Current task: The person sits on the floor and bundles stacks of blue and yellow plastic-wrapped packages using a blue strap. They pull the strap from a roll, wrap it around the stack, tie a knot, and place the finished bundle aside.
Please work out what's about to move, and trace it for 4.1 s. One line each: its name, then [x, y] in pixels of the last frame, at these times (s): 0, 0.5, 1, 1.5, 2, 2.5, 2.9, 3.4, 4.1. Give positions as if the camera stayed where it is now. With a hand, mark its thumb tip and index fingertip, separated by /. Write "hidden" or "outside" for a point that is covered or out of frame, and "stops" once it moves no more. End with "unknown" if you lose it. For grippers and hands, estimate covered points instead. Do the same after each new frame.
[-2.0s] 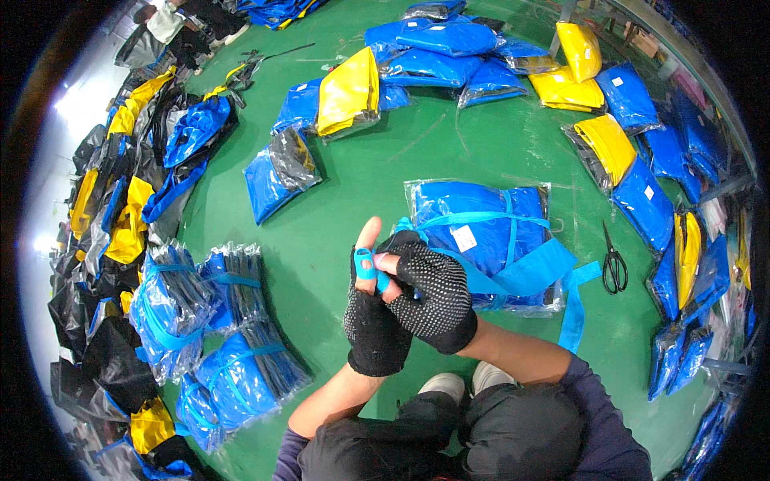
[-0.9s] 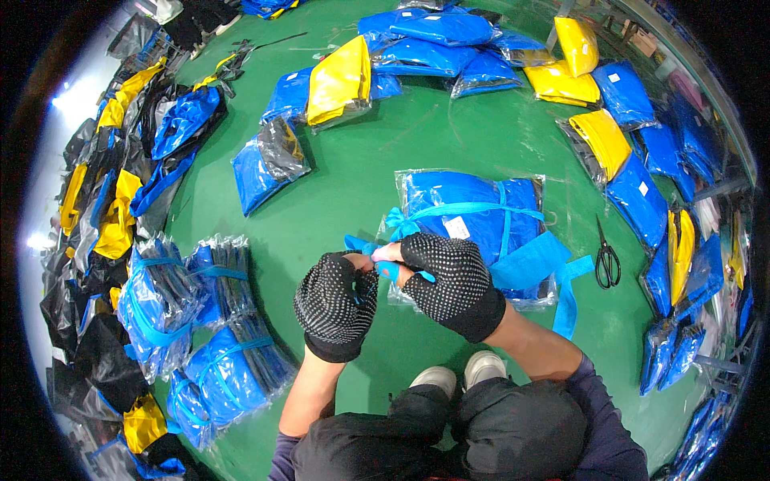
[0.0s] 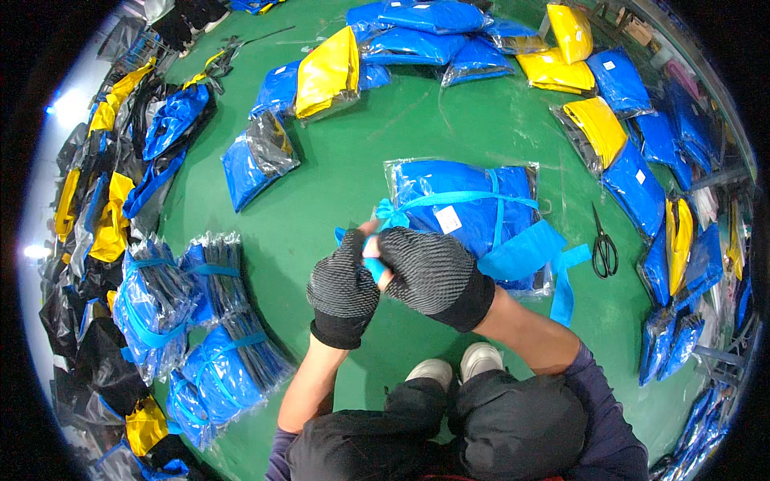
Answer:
tied bundle of blue packages: [467, 219] [467, 219] [467, 219] [464, 213] [457, 228] [457, 228] [457, 228] [457, 228] [219, 366]
black scissors: [603, 247] [603, 247] [603, 247] [603, 247] [597, 238] [563, 250] [383, 324] [560, 242] hidden
long light-blue strap: [527, 250] [523, 245] [507, 249] [500, 257] [453, 343] [401, 339] [346, 339] [379, 350] [373, 365]
left hand: [395, 264]/[367, 226] [386, 283]/[393, 247] [391, 287]/[377, 259] [427, 261]/[421, 225] [386, 301]/[394, 298] [372, 276]/[373, 277] [313, 300]/[328, 297] [369, 312]/[365, 310] [199, 423]/[208, 415]
right hand: [380, 270]/[375, 247] [404, 246]/[394, 192] [389, 257]/[372, 213] [501, 213]/[532, 178] [598, 254]/[607, 241] [568, 282]/[560, 280] [434, 338]/[408, 332] [558, 241]/[562, 235] [271, 279]/[268, 291]

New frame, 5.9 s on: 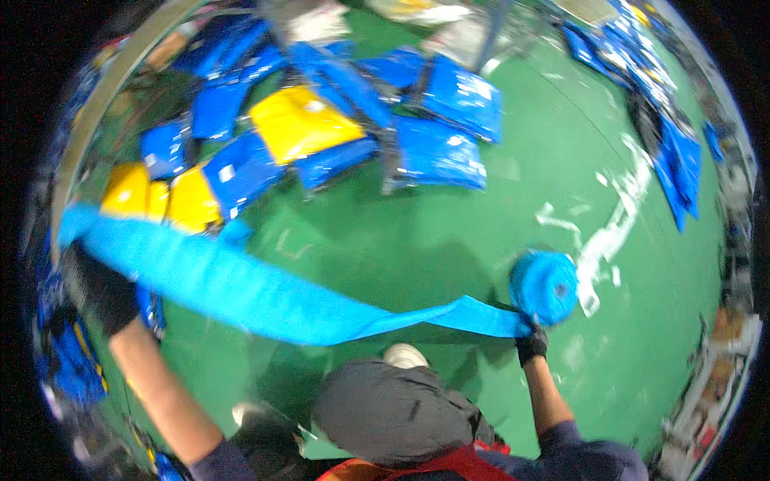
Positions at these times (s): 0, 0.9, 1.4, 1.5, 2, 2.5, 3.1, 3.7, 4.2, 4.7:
black scissors: hidden [446, 269] [451, 313] [483, 314] [592, 311] hidden hidden [330, 272] [324, 218] [228, 273]
long light-blue strap: [295, 310] [115, 293] [217, 333] [236, 326] [341, 312] [352, 183] [293, 284] [280, 315] [287, 307] [304, 345]
left hand: [76, 230]/[85, 211] [41, 317]/[34, 288] [70, 272]/[67, 254] [83, 257]/[81, 238] [166, 230]/[172, 215] [147, 221]/[149, 206] [117, 351]/[108, 337] [215, 376]/[208, 365] [193, 365]/[184, 365] [215, 431]/[217, 430]
right hand: [529, 317]/[530, 312] [366, 318]/[380, 286] [437, 346]/[453, 347] [463, 317]/[473, 324] [577, 299]/[589, 303] unknown

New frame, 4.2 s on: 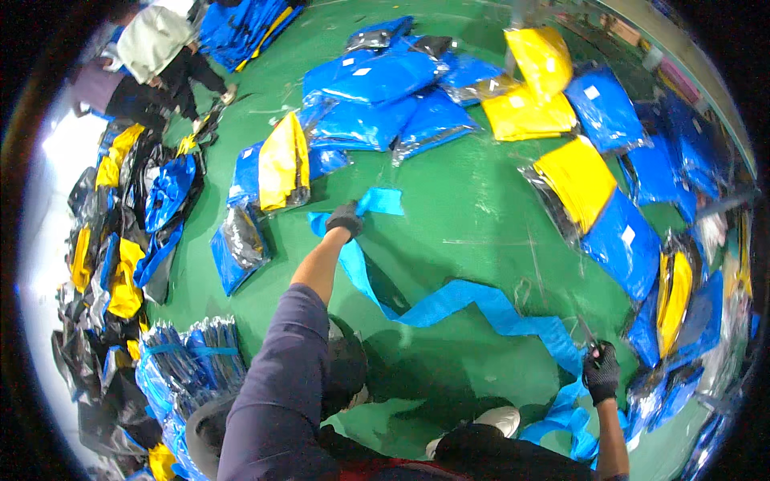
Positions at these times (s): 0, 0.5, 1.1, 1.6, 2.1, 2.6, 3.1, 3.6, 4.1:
black scissors: [593, 345] [520, 257] [567, 281] stops
long light-blue strap: [463, 295] [429, 326] [401, 338] [401, 338] [560, 344] [388, 294] [481, 356] stops
yellow wrapped package: [284, 164] [284, 164] [339, 157] [513, 169] stops
blue and black wrapped package: [241, 248] [241, 248] [261, 256] [286, 241] [329, 277] [427, 306] [384, 280] [385, 277] [387, 301]
left hand: [363, 219]/[352, 201] [283, 270]/[284, 268] [227, 277]/[239, 288] [248, 248]/[251, 244] [293, 267]/[311, 241] [268, 226]/[268, 215] [371, 317]/[383, 290] [375, 264]/[383, 252] [318, 220]/[326, 214]
right hand: [590, 356]/[599, 346] [495, 266]/[501, 250] [358, 179]/[368, 166] [423, 269]/[439, 242] [382, 316]/[391, 261] [463, 325]/[467, 323] [403, 315]/[439, 301] [387, 320]/[408, 293] [441, 250]/[455, 245]

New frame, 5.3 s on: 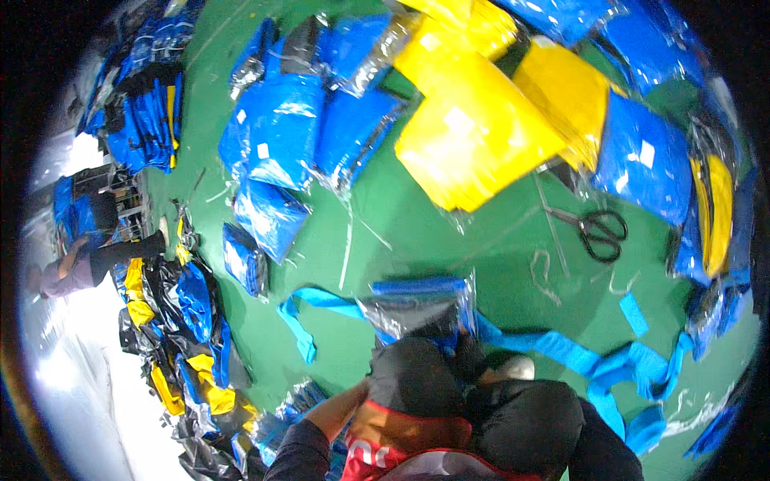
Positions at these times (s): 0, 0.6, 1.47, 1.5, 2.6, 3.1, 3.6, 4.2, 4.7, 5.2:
blue and black wrapped package: [417, 315] [400, 280] [400, 280] [400, 280] hidden hidden hidden hidden hidden hidden
bunch of blue wrapped packages: [284, 130] [284, 130] [347, 216] [348, 215] [410, 342] [409, 326] [412, 309] [416, 315] stops
blue wrapped package with label: [269, 219] [269, 219] [269, 219] [269, 219] [269, 219] [269, 219] [269, 219] [286, 206] [292, 229] [273, 237]
blue and black wrapped package: [365, 51] [365, 51] [365, 51] [365, 51] [365, 51] [365, 51] [365, 51] [354, 78] [388, 208] [322, 222]
left hand: [404, 367]/[397, 350] [249, 183]/[239, 174] [314, 226]/[322, 231] [313, 224]/[323, 230] [380, 348]/[383, 342] [377, 356]/[379, 343] [404, 345]/[396, 337] [297, 225]/[294, 230] [323, 253]/[319, 248] [302, 246]/[307, 247]
right hand: [443, 351]/[452, 329] [405, 194]/[419, 184] [355, 225]/[391, 204] [359, 224]/[392, 204] [439, 374]/[464, 338] [448, 342]/[463, 295] [440, 294]/[440, 276] [368, 118]/[381, 113] [424, 193]/[446, 199] [296, 205]/[322, 179]

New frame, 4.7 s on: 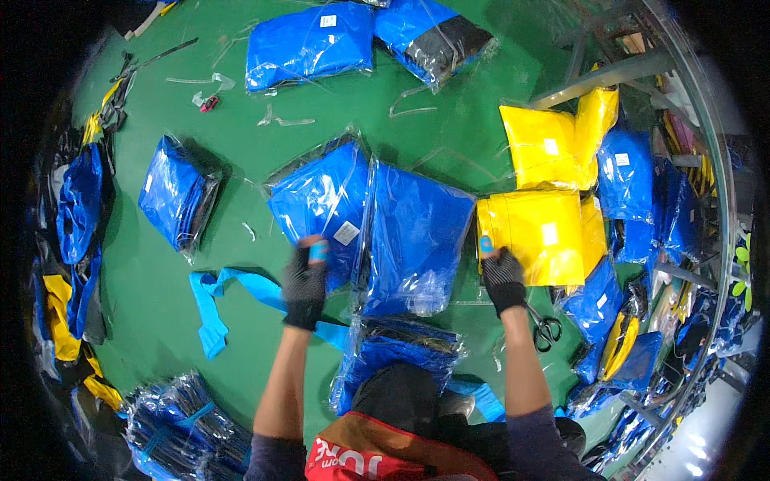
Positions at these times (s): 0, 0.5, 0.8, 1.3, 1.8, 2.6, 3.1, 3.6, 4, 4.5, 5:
blue wrapped package with label: [320, 207] [275, 197] hidden hidden hidden hidden hidden hidden hidden hidden hidden
blue and black wrapped package: [413, 238] [330, 209] [346, 228] [423, 346] [358, 391] [407, 355] [400, 353] stops
blue wrapped package with label: [309, 46] [309, 46] [309, 46] [309, 46] [309, 46] [309, 46] [309, 46] [309, 46] [309, 46] [256, 106] [257, 100]
blue and black wrapped package: outside outside outside outside outside outside outside outside outside [367, 87] [530, 179]
left hand: [327, 252]/[318, 240] [293, 224]/[279, 221] [307, 230]/[308, 219] [363, 358]/[349, 328] [322, 407]/[319, 400] [374, 342]/[347, 317] [363, 311]/[342, 296] [304, 174]/[269, 161] [311, 172]/[274, 164] [310, 172]/[276, 167] [262, 137]/[273, 124]
right hand: [467, 252]/[474, 264] [342, 181]/[369, 166] [376, 212]/[383, 191] [469, 383]/[484, 341] [406, 421]/[427, 389] [449, 360]/[456, 344] [453, 339]/[460, 328] outside outside/[399, 12] [394, 118]/[407, 110] [550, 248]/[553, 221]

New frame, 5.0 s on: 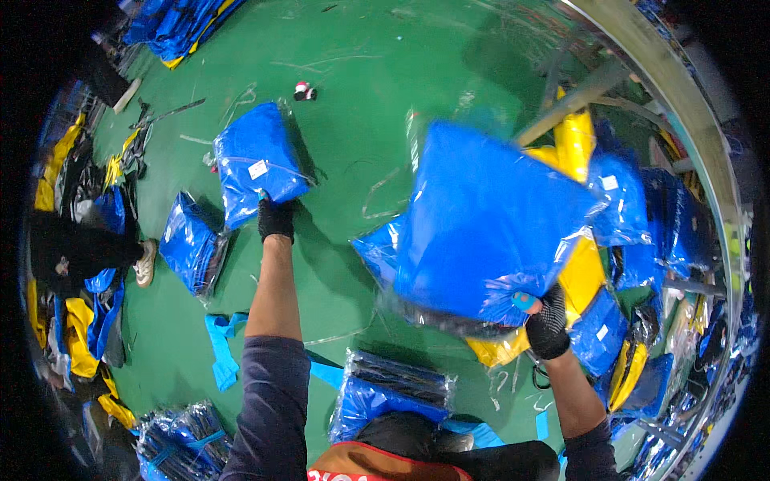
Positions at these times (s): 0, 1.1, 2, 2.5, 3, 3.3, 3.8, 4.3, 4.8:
blue wrapped package with label: [260, 162] [256, 253] hidden hidden hidden hidden hidden hidden hidden
blue and black wrapped package: [487, 228] [315, 282] [360, 430] [392, 428] [404, 400] [397, 393] [394, 401] stops
blue and black wrapped package: [379, 250] [379, 250] [379, 250] [379, 250] [379, 250] [379, 250] [379, 250] [407, 261] [401, 249]
left hand: [265, 197]/[276, 185] [252, 276]/[273, 259] [292, 413]/[307, 409] [338, 438]/[320, 399] [415, 409]/[408, 382] [415, 404]/[402, 381] [312, 311]/[278, 298] [225, 272]/[212, 261] [201, 275]/[202, 280]
right hand: [520, 292]/[526, 263] [334, 268]/[346, 240] [409, 470]/[447, 434] [421, 464]/[443, 432] [442, 402]/[446, 400] [441, 396]/[441, 397] [468, 361]/[493, 338] [453, 235]/[466, 227] [418, 320]/[418, 297]

